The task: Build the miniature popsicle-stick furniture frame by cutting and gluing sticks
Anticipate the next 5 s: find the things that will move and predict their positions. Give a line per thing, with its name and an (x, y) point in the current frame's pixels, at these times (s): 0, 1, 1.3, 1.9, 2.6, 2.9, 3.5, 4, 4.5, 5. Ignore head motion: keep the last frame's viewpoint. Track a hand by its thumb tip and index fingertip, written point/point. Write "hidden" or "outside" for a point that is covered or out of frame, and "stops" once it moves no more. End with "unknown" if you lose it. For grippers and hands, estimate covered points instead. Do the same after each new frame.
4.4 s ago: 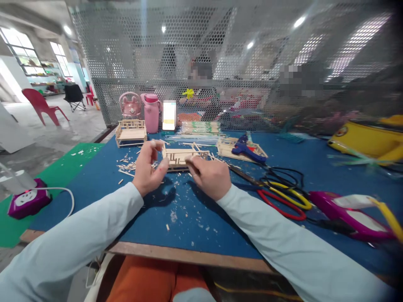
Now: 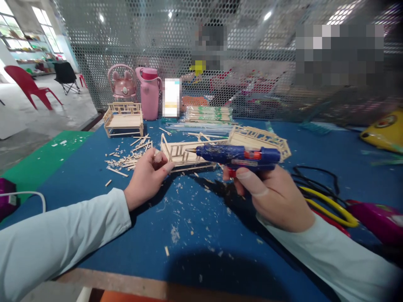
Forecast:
blue hot glue gun: (238, 156) (231, 156) (245, 159) (258, 137) (265, 145) stops
short wooden stick: hidden hidden hidden hidden (187, 196) (183, 185) (188, 154) hidden hidden hidden
left hand: (174, 163)/(157, 163) (173, 164)/(159, 164) (172, 164)/(159, 165) (169, 172)/(175, 182) (193, 202)/(194, 160) (187, 188)/(178, 151) (173, 160)/(162, 124) (174, 163)/(167, 127) (172, 166)/(164, 133) (172, 168)/(163, 140)
right hand: (233, 164)/(229, 172) (228, 164)/(229, 172) (243, 166)/(238, 175) (263, 140)/(263, 136) (197, 195)/(196, 197) (192, 179)/(197, 183) (194, 157)/(193, 158) (194, 157)/(192, 158) (191, 165)/(193, 158) (189, 159)/(192, 161)

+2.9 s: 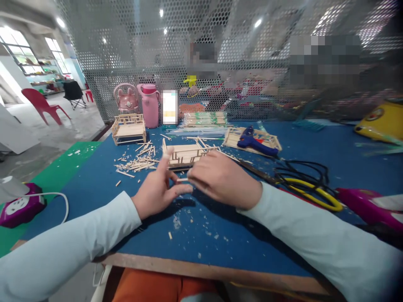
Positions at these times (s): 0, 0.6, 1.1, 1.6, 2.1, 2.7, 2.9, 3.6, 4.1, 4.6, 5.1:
short wooden stick: (183, 180) (186, 155) hidden hidden hidden hidden hidden hidden hidden hidden hidden
left hand: (186, 183)/(176, 152) (173, 160)/(162, 131) (175, 163)/(166, 133) (173, 166)/(164, 138) (173, 168)/(164, 144) (173, 166)/(169, 148) (173, 166)/(169, 148) (172, 162)/(173, 162) (174, 162)/(172, 157) (183, 183)/(184, 169) (179, 177)/(179, 154)
right hand: (189, 175)/(194, 179) (191, 157)/(191, 159) (191, 157)/(190, 158) (189, 164)/(190, 158) (187, 159)/(190, 161) (192, 156)/(194, 162) (192, 156)/(195, 161) (194, 156)/(196, 162) (195, 156)/(193, 160) (193, 157)/(193, 162) (191, 157)/(194, 162)

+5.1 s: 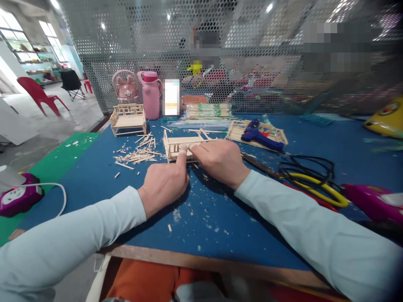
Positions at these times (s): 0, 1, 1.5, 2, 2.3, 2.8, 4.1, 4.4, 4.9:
left hand: (181, 169)/(181, 147) (181, 168)/(179, 149) (184, 170)/(183, 153) (169, 149)/(161, 131) (177, 149)/(165, 120) (178, 148)/(168, 120) (178, 152)/(170, 126) (176, 151)/(171, 129) (177, 153)/(173, 128)

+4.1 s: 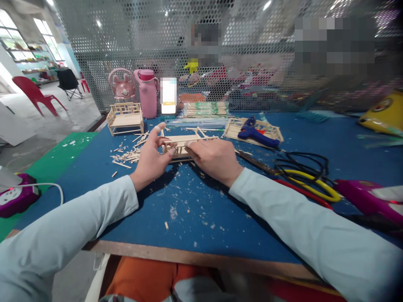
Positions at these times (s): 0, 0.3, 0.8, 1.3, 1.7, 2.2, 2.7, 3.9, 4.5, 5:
left hand: (174, 150)/(166, 124) (173, 149)/(167, 127) (174, 151)/(169, 127) (173, 149)/(172, 128) (174, 150)/(173, 129) (174, 150)/(174, 130) (174, 150)/(174, 130) (170, 153)/(168, 127) (83, 114)/(94, 126) (130, 119)/(129, 131)
right hand: (188, 147)/(191, 151) (189, 147)/(191, 152) (192, 147)/(189, 150) (190, 151)/(191, 154) (187, 150)/(185, 152) (186, 151)/(187, 150) (186, 150)/(185, 148) (188, 153)/(188, 149) (267, 114)/(268, 130) (249, 124)/(252, 137)

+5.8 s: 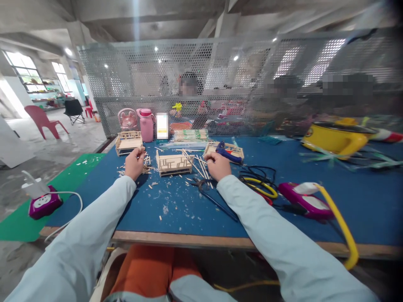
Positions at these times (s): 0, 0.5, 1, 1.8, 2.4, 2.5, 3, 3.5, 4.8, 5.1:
left hand: (143, 155)/(146, 152) (148, 153)/(150, 159) (146, 154)/(149, 152) (133, 156)/(132, 151) (137, 166)/(138, 164) (137, 166)/(139, 162) (140, 165)/(142, 163) (141, 161)/(141, 158) (140, 162)/(138, 164) (135, 169)/(135, 169)
right hand: (208, 161)/(202, 159) (203, 159)/(201, 158) (205, 159)/(203, 156) (200, 172)/(201, 174) (198, 169)/(195, 162) (193, 169)/(192, 160) (191, 166)/(195, 166) stops

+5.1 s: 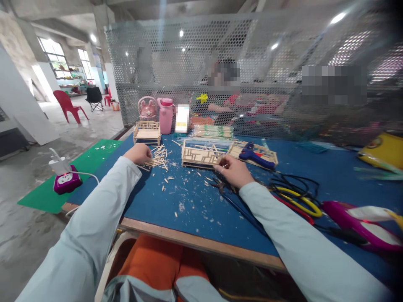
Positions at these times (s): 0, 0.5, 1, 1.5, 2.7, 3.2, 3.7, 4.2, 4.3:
dark blue-handled pliers: (229, 193) (229, 193) (229, 193) (229, 193) (230, 193) (232, 135) (208, 159) (229, 150) (238, 148)
short wooden stick: hidden hidden hidden (145, 168) (166, 150) (176, 136) (184, 144) (193, 152) (195, 155)
left hand: (151, 160)/(151, 160) (151, 156)/(151, 157) (157, 155)/(155, 156) (137, 168)/(139, 166) (169, 157)/(165, 157) (174, 140)/(175, 148) (202, 160)/(187, 165) (195, 155)/(195, 164) (198, 157)/(197, 166)
right hand: (214, 166)/(219, 166) (215, 165)/(219, 165) (215, 166)/(219, 165) (215, 166)/(219, 165) (235, 206)/(240, 210) (241, 144)/(249, 153) (194, 178)/(192, 169) (226, 170)/(211, 147) (222, 165)/(219, 147)

